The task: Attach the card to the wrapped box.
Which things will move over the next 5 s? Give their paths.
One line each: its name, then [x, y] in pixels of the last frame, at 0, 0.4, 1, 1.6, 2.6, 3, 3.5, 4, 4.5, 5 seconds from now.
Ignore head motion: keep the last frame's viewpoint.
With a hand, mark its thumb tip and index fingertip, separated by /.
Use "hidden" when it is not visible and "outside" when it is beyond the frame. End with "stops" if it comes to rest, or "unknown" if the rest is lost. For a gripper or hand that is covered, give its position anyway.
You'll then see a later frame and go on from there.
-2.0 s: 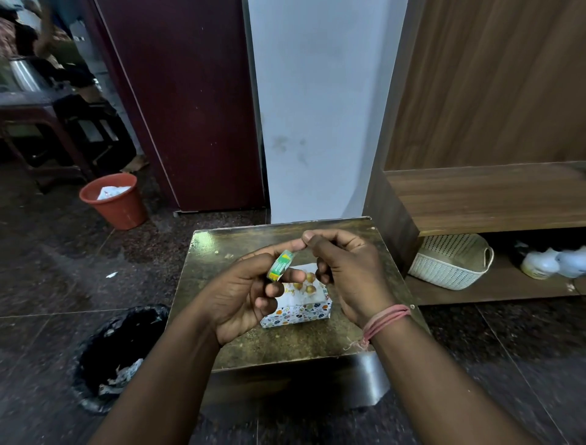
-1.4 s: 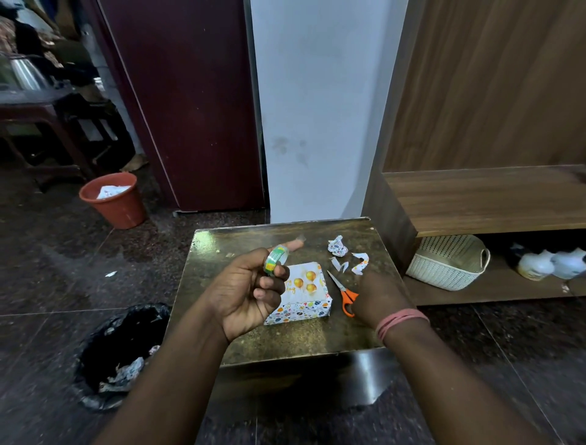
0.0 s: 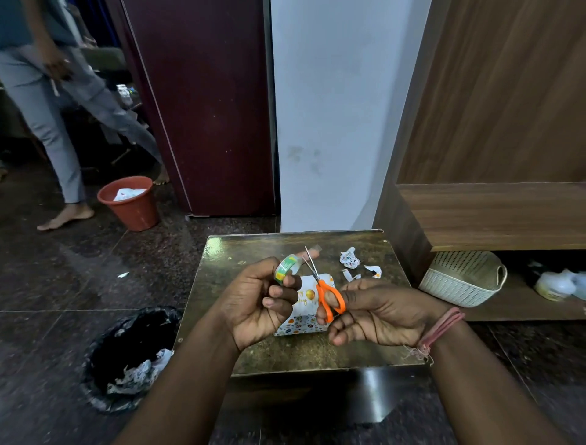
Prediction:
small clear tape roll with green and yellow core: [287, 268] [289, 269] [291, 273] [307, 280] [307, 280] [306, 275] [313, 275] [325, 264] [385, 295] hidden
orange-handled scissors: [323, 288] [325, 284] [335, 284] [359, 311] [364, 314] stops
left hand: [294, 278]/[317, 258] [295, 282]/[319, 258] [299, 284]/[324, 262] [306, 285]/[327, 260] [307, 285]/[329, 265] [306, 282]/[319, 254] [312, 273]/[314, 239] [310, 268]/[305, 236] [311, 280]/[321, 261] [309, 286]/[323, 267]
right hand: [326, 302]/[316, 318] [325, 301]/[321, 311] [336, 301]/[326, 307] [362, 305]/[368, 294] [319, 263]/[307, 264] [325, 257]/[323, 258] [319, 259]/[318, 264] [333, 275]/[341, 237] [387, 296]/[385, 271] [330, 266]/[323, 270]

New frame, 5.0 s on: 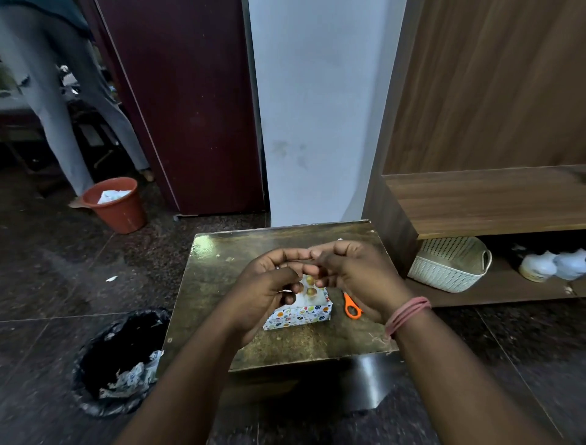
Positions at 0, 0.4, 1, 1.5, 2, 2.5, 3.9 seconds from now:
small clear tape roll with green and yellow core: hidden hidden hidden [373, 289] [373, 289] [373, 289] [361, 276]
left hand: [296, 278]/[309, 259] [287, 274]/[304, 259] [285, 301]/[295, 294] [286, 303]/[292, 298] [298, 313]/[291, 299] [295, 308]/[290, 297] [291, 296]/[314, 281]
right hand: [316, 258]/[309, 261] [314, 259]/[312, 258] [313, 297]/[306, 305] [314, 299]/[303, 311] [302, 303]/[303, 312] [296, 301]/[301, 299] [365, 284]/[370, 286]

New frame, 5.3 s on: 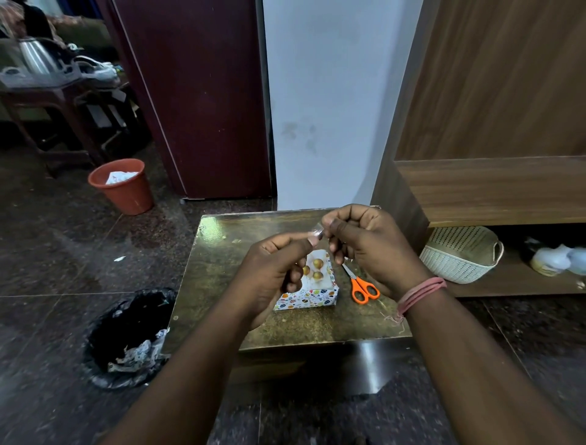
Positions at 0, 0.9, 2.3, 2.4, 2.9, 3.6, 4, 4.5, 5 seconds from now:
small clear tape roll with green and yellow core: hidden [283, 254] [276, 244] [278, 245] [282, 247] [299, 241] [306, 242] [305, 248] [302, 239]
orange-handled scissors: [359, 285] [359, 285] [313, 260] [313, 257] [321, 255] [361, 287] [363, 293] stops
left hand: [316, 244]/[320, 239] [303, 238]/[313, 226] [290, 225]/[309, 221] [293, 228]/[312, 223] [297, 230]/[314, 227] [305, 235]/[316, 216] [313, 243]/[317, 221] [316, 251]/[317, 233] [312, 239]/[310, 223]
right hand: [327, 223]/[324, 227] [370, 282]/[377, 282] [320, 271]/[312, 292] [320, 268]/[312, 288] [325, 273]/[323, 284] [365, 280]/[372, 284] [348, 234]/[350, 247] [315, 242]/[313, 242] [312, 231]/[311, 237]

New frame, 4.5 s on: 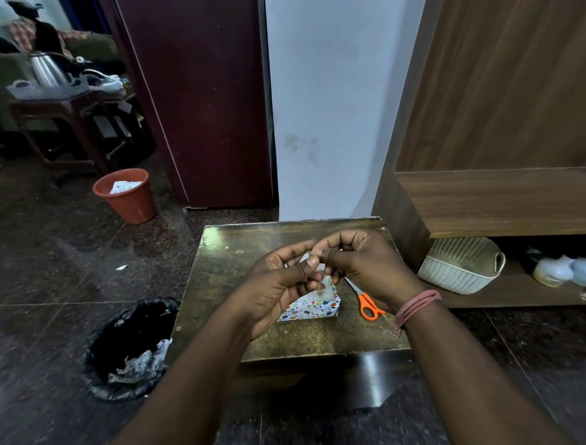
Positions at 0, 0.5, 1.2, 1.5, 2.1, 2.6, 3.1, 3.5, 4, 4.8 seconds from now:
small clear tape roll with green and yellow core: [308, 261] [304, 251] [307, 248] [366, 257] hidden hidden hidden hidden [384, 285] [384, 285]
left hand: [318, 263]/[319, 245] [314, 251]/[313, 235] [324, 256]/[311, 227] [310, 254]/[308, 232] [284, 279]/[302, 251] [289, 281]/[307, 254] [282, 272]/[295, 259] [292, 286]/[297, 266] [291, 284]/[302, 274] [291, 284]/[299, 280]
right hand: [317, 254]/[315, 254] [314, 243]/[313, 249] [316, 258]/[313, 235] [369, 261]/[373, 248] [370, 264]/[366, 265] [313, 256]/[310, 258] [322, 252]/[315, 258] [317, 264]/[308, 266] [312, 264]/[309, 269] [306, 266]/[303, 273]

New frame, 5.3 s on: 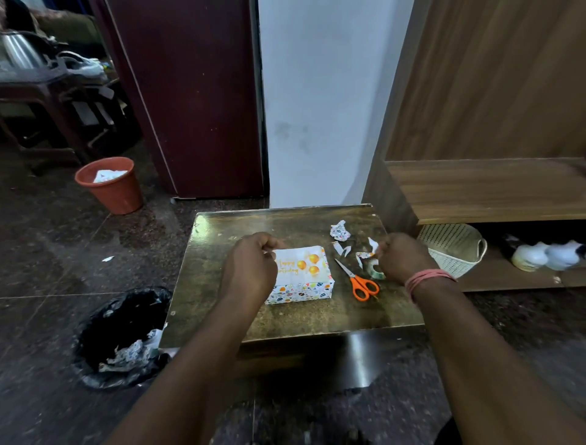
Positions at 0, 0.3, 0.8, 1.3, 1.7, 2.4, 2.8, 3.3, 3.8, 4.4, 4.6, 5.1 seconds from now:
small clear tape roll with green and yellow core: [376, 269] [377, 268] [372, 262] [324, 249] [324, 254] hidden hidden hidden [301, 250] [295, 243] stops
orange-handled scissors: [358, 283] [358, 283] [358, 283] [358, 283] [358, 283] [358, 283] [358, 283] [358, 283] [357, 280] [341, 235] [340, 254] [328, 261]
left hand: [263, 252]/[281, 248] [268, 254]/[285, 249] [285, 254]/[297, 250] [320, 262]/[323, 231] [327, 263]/[326, 238] [324, 260]/[314, 260] [323, 252]/[330, 242] [321, 246]/[328, 235] [307, 227]/[318, 226] [291, 215]/[313, 222] [289, 214]/[311, 221] [293, 216]/[316, 223]
right hand: [378, 257]/[377, 257] [380, 281]/[375, 256] [367, 269]/[368, 262] [325, 261]/[322, 238] [332, 252]/[330, 250] [331, 233]/[328, 236] [332, 230]/[329, 233] [330, 226]/[333, 217] [354, 274]/[362, 275] [335, 252]/[334, 258] [338, 269]/[334, 284] [331, 273]/[324, 296]

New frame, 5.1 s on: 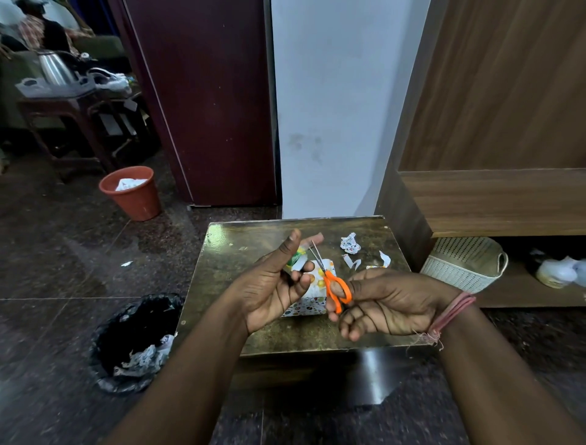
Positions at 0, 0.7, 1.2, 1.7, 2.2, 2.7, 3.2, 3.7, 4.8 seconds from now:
small clear tape roll with green and yellow core: [297, 259] [297, 262] [312, 256] [313, 253] [314, 255] [305, 250] [312, 246] [388, 277] hidden
orange-handled scissors: [331, 280] [343, 270] [364, 290] [366, 299] stops
left hand: [300, 231]/[323, 238] [303, 237]/[324, 243] [310, 247]/[322, 236] [314, 249]/[317, 234] [320, 255]/[319, 240] [321, 250]/[309, 233] [319, 249]/[306, 225] [313, 251]/[321, 242] [294, 259]/[304, 245]
right hand: [335, 292]/[329, 313] [346, 288]/[340, 303] [370, 285]/[370, 276] [336, 231]/[329, 243] [325, 248]/[320, 253] [314, 250]/[307, 250] [315, 256]/[325, 235] [387, 278]/[398, 267] [337, 261]/[338, 266]

